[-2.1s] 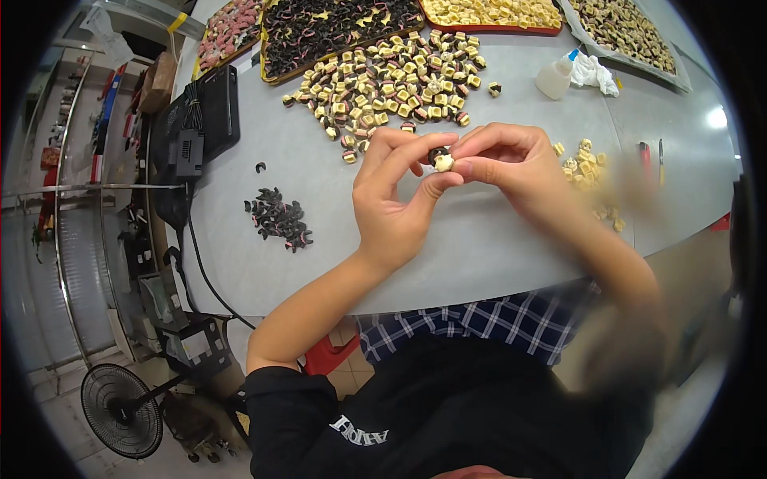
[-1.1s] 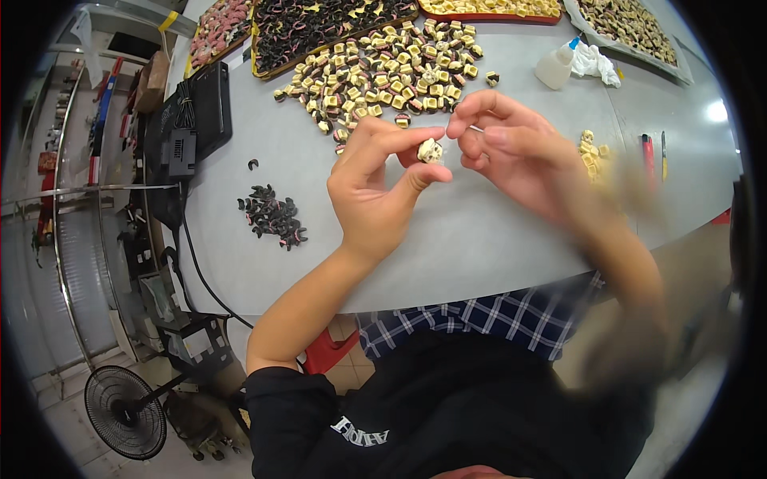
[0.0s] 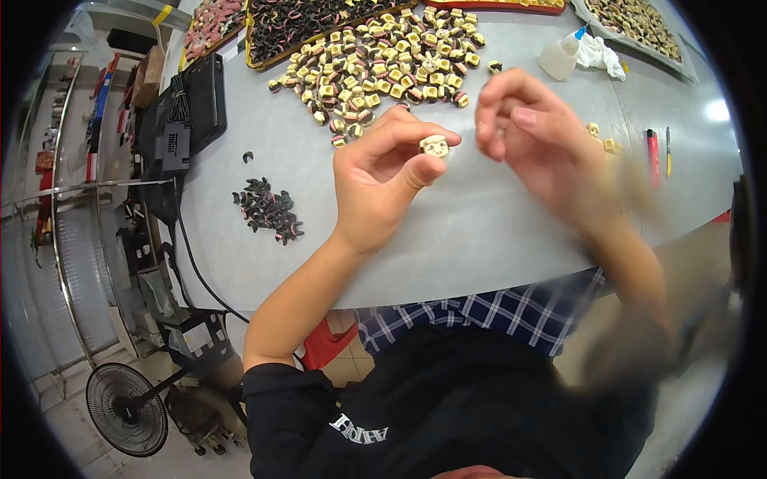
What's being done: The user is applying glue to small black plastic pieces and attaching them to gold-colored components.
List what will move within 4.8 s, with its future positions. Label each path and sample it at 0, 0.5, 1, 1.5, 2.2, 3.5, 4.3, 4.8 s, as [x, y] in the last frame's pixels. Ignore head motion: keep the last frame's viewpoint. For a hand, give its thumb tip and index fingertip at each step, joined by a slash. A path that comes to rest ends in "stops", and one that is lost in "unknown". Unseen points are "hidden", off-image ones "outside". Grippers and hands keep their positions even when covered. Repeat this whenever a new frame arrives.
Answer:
glue bottle with blue nozzle: [560, 59] [560, 59] [557, 51] [602, 29] [578, 81] [574, 91] [591, 83] [531, 71]
black curved plastic piece: [247, 157] [247, 157] [305, 138] [404, 116] [476, 173] [477, 184] [474, 183] [439, 194]
left hand: [444, 158]/[441, 129] [227, 152]/[215, 138] [252, 157]/[246, 144] [396, 132]/[400, 109] [475, 184]/[481, 162] [475, 208]/[484, 173] [468, 209]/[481, 168] [418, 228]/[452, 183]
right hand: [531, 115]/[483, 101] [565, 54]/[603, 31] [545, 56]/[555, 35] [597, 28]/[572, 9] [600, 60]/[541, 63] [565, 38]/[556, 65] [607, 57]/[570, 57] [544, 67]/[560, 40]

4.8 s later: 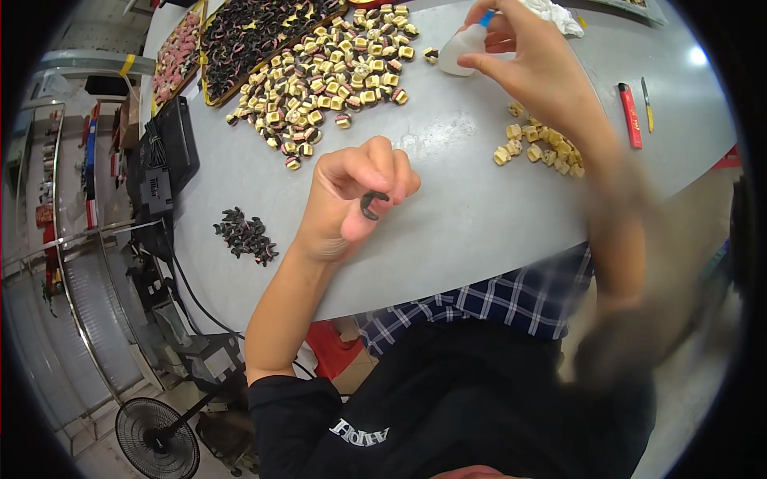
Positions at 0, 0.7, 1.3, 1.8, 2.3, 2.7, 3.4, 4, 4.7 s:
black curved plastic piece: [372, 204] [384, 192] [385, 159] [389, 155] [373, 146] [383, 156] [393, 129] [398, 144] hidden
cream figure head: [516, 109] [504, 97] [489, 82] [548, 16] [436, 88] [401, 150] [409, 133] [413, 151] [418, 170]
left hand: [348, 243]/[384, 189] [367, 225]/[397, 174] [377, 184]/[394, 143] [401, 182]/[396, 139] [396, 180]/[366, 130] [399, 181]/[375, 140] [402, 174]/[363, 120] [400, 180]/[373, 130] [415, 160]/[410, 145]
right hand: [480, 41]/[493, 8] [521, 105]/[533, 92] [496, 94]/[507, 75] [523, 63]/[494, 25] [461, 85]/[438, 63] [411, 152]/[398, 133] [421, 143]/[377, 115] [417, 155]/[384, 133] [413, 166]/[394, 149]

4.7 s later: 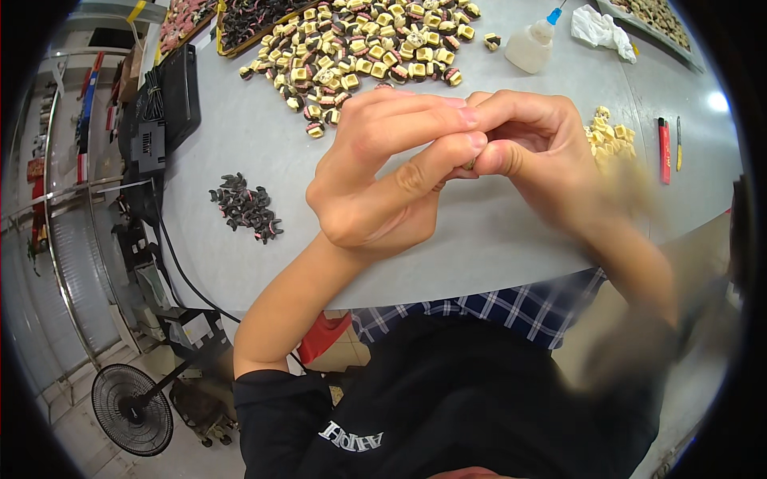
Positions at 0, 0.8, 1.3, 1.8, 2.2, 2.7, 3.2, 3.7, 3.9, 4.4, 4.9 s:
glue bottle with blue nozzle: [531, 47] [531, 47] [531, 47] [528, 42] [541, 21] [563, 26] [581, 30] [563, 55] [551, 62] [546, 73] [547, 76]
black curved plastic piece: hidden hidden hidden [214, 192] [185, 179] [467, 122] [452, 142] [459, 160] [461, 163] [470, 173] [470, 171]
left hand: [468, 151]/[479, 135] [272, 75]/[268, 59] [228, 71]/[223, 65] [217, 197]/[211, 188] [200, 184]/[196, 171] [451, 118]/[471, 111] [444, 140]/[461, 124] [477, 183]/[478, 127] [474, 188]/[480, 138] [482, 197]/[485, 146] [482, 193]/[489, 146]
right hand: [473, 159]/[451, 135] [578, 28]/[596, 13] [567, 19]/outside [511, 50]/[508, 24] [532, 19]/outside [576, 6]/outside [602, 12]/outside [615, 30]/[541, 21] [564, 2]/[527, 23] [572, 46]/[535, 41] [569, 27]/[540, 43]

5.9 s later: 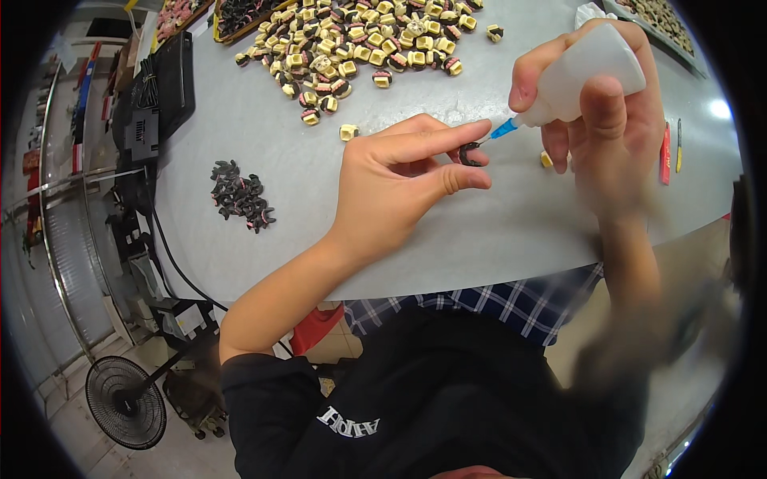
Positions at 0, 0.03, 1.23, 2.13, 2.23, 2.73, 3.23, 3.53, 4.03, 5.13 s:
glue bottle with blue nozzle: [580, 77] [578, 76] [591, 60] stops
black curved plastic piece: [469, 153] [468, 153] hidden [469, 146] [469, 148] [471, 155] [469, 153] [462, 153] [485, 163] [487, 180]
cream figure head: hidden hidden hidden [505, 161] [489, 157] [488, 160] [487, 157] [481, 153] [500, 155] [503, 180]
left hand: [481, 179]/[487, 129] [480, 179]/[486, 129] [472, 156]/[479, 114] [483, 177]/[496, 130] [485, 175]/[496, 126] [483, 181]/[499, 136] [482, 182]/[494, 130] [478, 175]/[487, 119] [478, 180]/[496, 135] [474, 191]/[484, 159]
right hand: [617, 95]/[562, 42] [617, 95]/[561, 42] [601, 78]/[619, 57] [515, 171]/[532, 163] [505, 174]/[515, 166] [503, 172]/[510, 168] [499, 175]/[509, 166] [496, 175]/[506, 166] [501, 183]/[525, 160] [509, 195]/[520, 174]

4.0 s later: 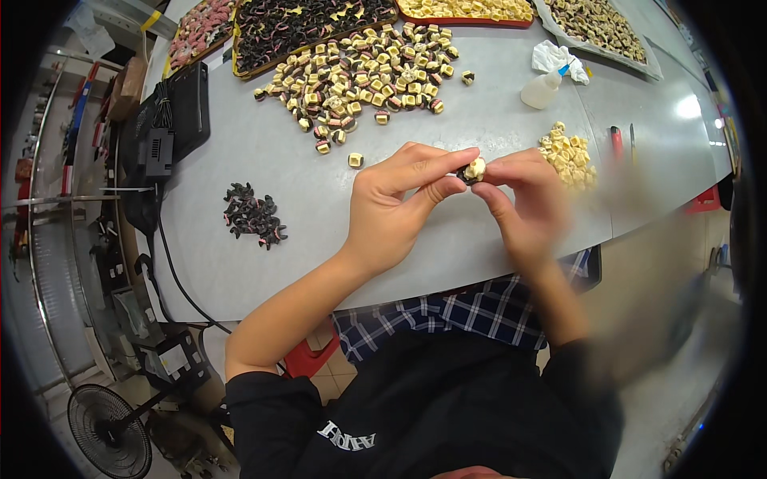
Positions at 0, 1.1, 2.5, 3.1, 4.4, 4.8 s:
black curved plastic piece: [465, 175] [468, 185] [454, 186] [468, 193] hidden hidden
cream figure head: [476, 168] [480, 184] [443, 188] [456, 195] [442, 145] [423, 141]
left hand: [460, 189]/[472, 153] [459, 194]/[465, 169] [456, 200]/[463, 161] [465, 205]/[472, 175] [443, 155]/[444, 123] [387, 115]/[389, 99]
right hand: [478, 190]/[494, 168] [485, 197]/[492, 177] [481, 207]/[485, 208] [502, 199]/[518, 194] [499, 174]/[496, 157] [517, 159]/[512, 149]

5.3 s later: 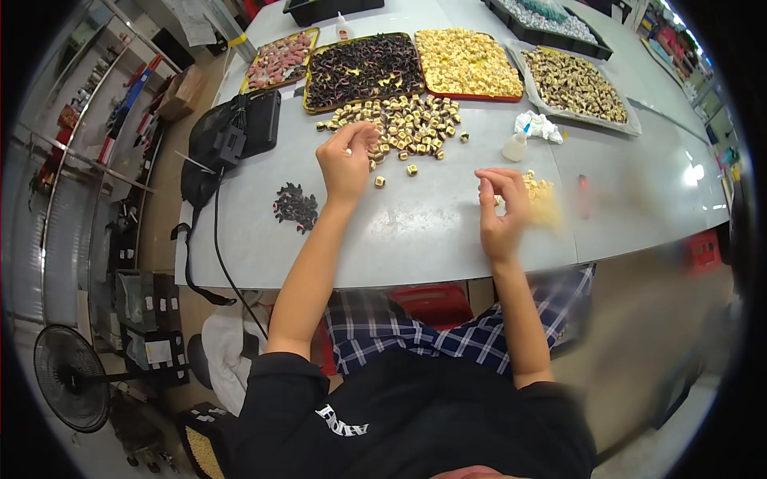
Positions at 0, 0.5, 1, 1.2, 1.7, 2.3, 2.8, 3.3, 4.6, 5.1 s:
glue bottle with blue nozzle: [515, 147] [515, 147] [515, 147] [515, 147] [515, 147] [515, 147] [515, 147] [515, 147] [513, 136] [500, 123]
black curved plastic piece: hidden hidden hidden hidden hidden hidden [307, 224] [308, 230] [463, 179] [459, 184]
left hand: [370, 130]/[374, 128] [356, 124]/[358, 118] [306, 218]/[278, 188] [322, 214]/[292, 178] [302, 224]/[302, 216] [307, 227]/[306, 218] [312, 233]/[306, 217] [300, 236]/[299, 226] [456, 171]/[464, 169] [458, 186]/[461, 166]
right hand: [487, 183]/[484, 175] [479, 179]/[476, 170] [480, 176]/[477, 168] [485, 177]/[483, 169] [471, 182]/[470, 174] [460, 197]/[456, 187] [474, 198]/[468, 189] [471, 202]/[464, 193] [515, 141]/[520, 126] [518, 121]/[498, 110]

